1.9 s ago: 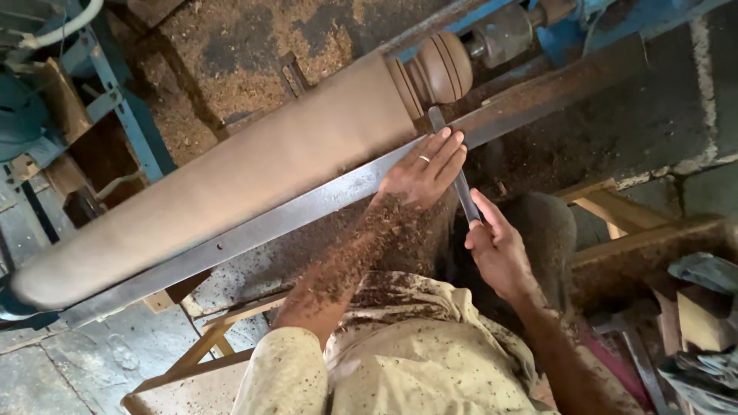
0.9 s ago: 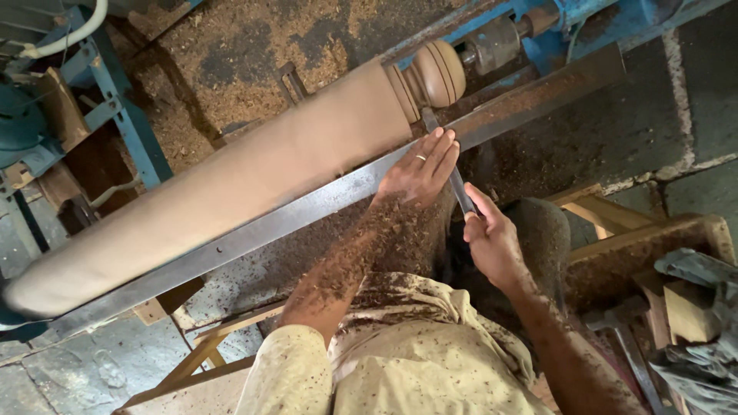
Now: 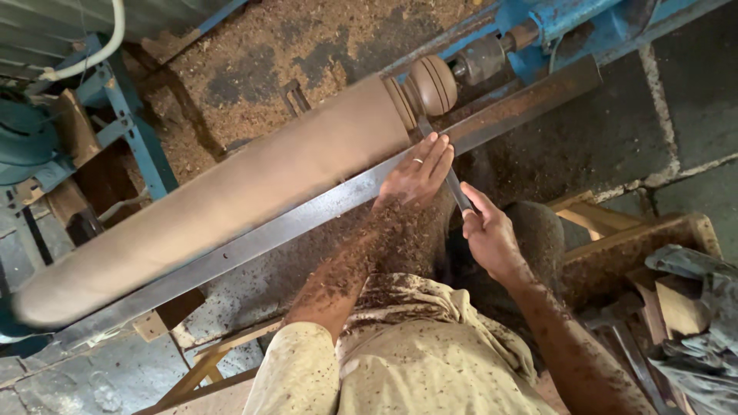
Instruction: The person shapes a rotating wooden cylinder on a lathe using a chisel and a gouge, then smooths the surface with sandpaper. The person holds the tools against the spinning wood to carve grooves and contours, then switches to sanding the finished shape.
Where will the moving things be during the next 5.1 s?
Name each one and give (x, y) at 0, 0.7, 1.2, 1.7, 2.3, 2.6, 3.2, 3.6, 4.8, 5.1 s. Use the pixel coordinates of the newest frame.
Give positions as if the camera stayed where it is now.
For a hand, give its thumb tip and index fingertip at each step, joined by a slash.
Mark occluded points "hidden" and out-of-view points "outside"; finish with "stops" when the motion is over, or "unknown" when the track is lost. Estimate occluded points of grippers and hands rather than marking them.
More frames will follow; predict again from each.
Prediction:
flat steel turning chisel: (458, 193) (458, 196) (459, 196) (459, 203) (494, 235) (618, 312) (584, 351) (599, 354) outside outside
maroon sandpaper strip: (616, 361) (616, 361) (616, 361) (616, 361) (616, 361) (616, 361) (616, 361) (616, 361) (533, 136) (518, 153)
left hand: (439, 174)/(447, 146) (438, 171)/(444, 145) (436, 171)/(444, 143) (432, 170)/(443, 143) (441, 188)/(448, 159) (431, 257)/(442, 237) (453, 291)/(470, 262) (459, 290)/(478, 261) (483, 84)/(495, 86) (484, 105)/(498, 93)
right hand: (464, 212)/(462, 186) (464, 210)/(461, 183) (465, 208)/(461, 181) (465, 206)/(461, 180) (494, 221)/(495, 192) (573, 329)/(591, 309) (519, 367)/(544, 350) (532, 346)/(563, 339) (650, 233)/(634, 215) (616, 236)/(613, 203)

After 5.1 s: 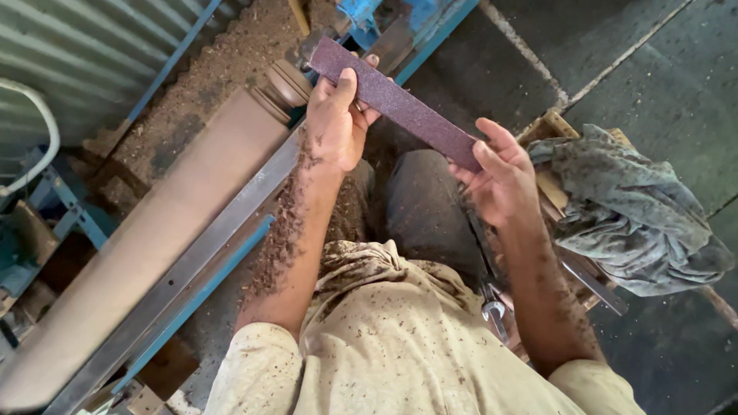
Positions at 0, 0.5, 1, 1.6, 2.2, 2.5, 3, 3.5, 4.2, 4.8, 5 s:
maroon sandpaper strip: (401, 107) (411, 117) (395, 132) (429, 139) (405, 168) (433, 202) (428, 169) (420, 177) (340, 144) (341, 153) (341, 154)
left hand: (347, 70)/(359, 59) (360, 82)/(376, 62) (412, 165)/(422, 151) (444, 184)/(448, 183) (409, 177)/(411, 182) (426, 167)/(420, 168) (398, 147)/(409, 143) (401, 149)/(412, 154) (306, 102)/(294, 78) (301, 113)/(288, 97) (302, 119)/(290, 100)
right hand: (485, 144)/(479, 120) (474, 173)/(489, 132) (435, 190)/(446, 179) (448, 214)/(450, 206) (436, 238)/(437, 238) (444, 238)/(443, 238) (432, 192)/(440, 189) (424, 205)/(427, 201) (307, 109)/(317, 123) (306, 124)/(320, 140) (305, 125)/(323, 140)

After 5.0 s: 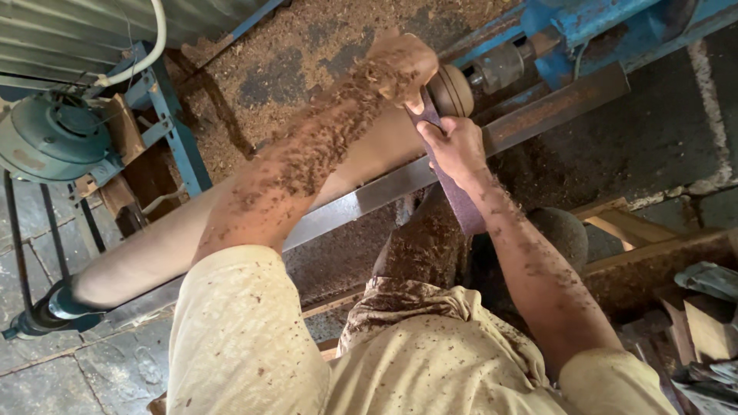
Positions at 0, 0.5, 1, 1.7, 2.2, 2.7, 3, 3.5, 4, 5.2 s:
maroon sandpaper strip: (447, 168) (449, 172) hidden hidden (451, 188) (444, 175) (446, 175) (444, 179) (445, 176) (433, 151)
left hand: (415, 112)/(410, 87) (412, 123)/(418, 87) (468, 115)/(481, 79) (423, 113)/(421, 85) (414, 109)/(417, 85) (413, 116)/(420, 89) (413, 117)/(416, 88) (411, 116)/(414, 89) (412, 107)/(416, 84) (411, 100)/(413, 95)
right hand: (420, 124)/(432, 145) (420, 126)/(433, 146) (416, 128)/(391, 126) (385, 144)/(395, 155) (421, 139)/(423, 135) (421, 125)/(426, 145) (419, 127)/(428, 147) (418, 127)/(429, 145) (419, 121)/(430, 141) (422, 127)/(435, 136)

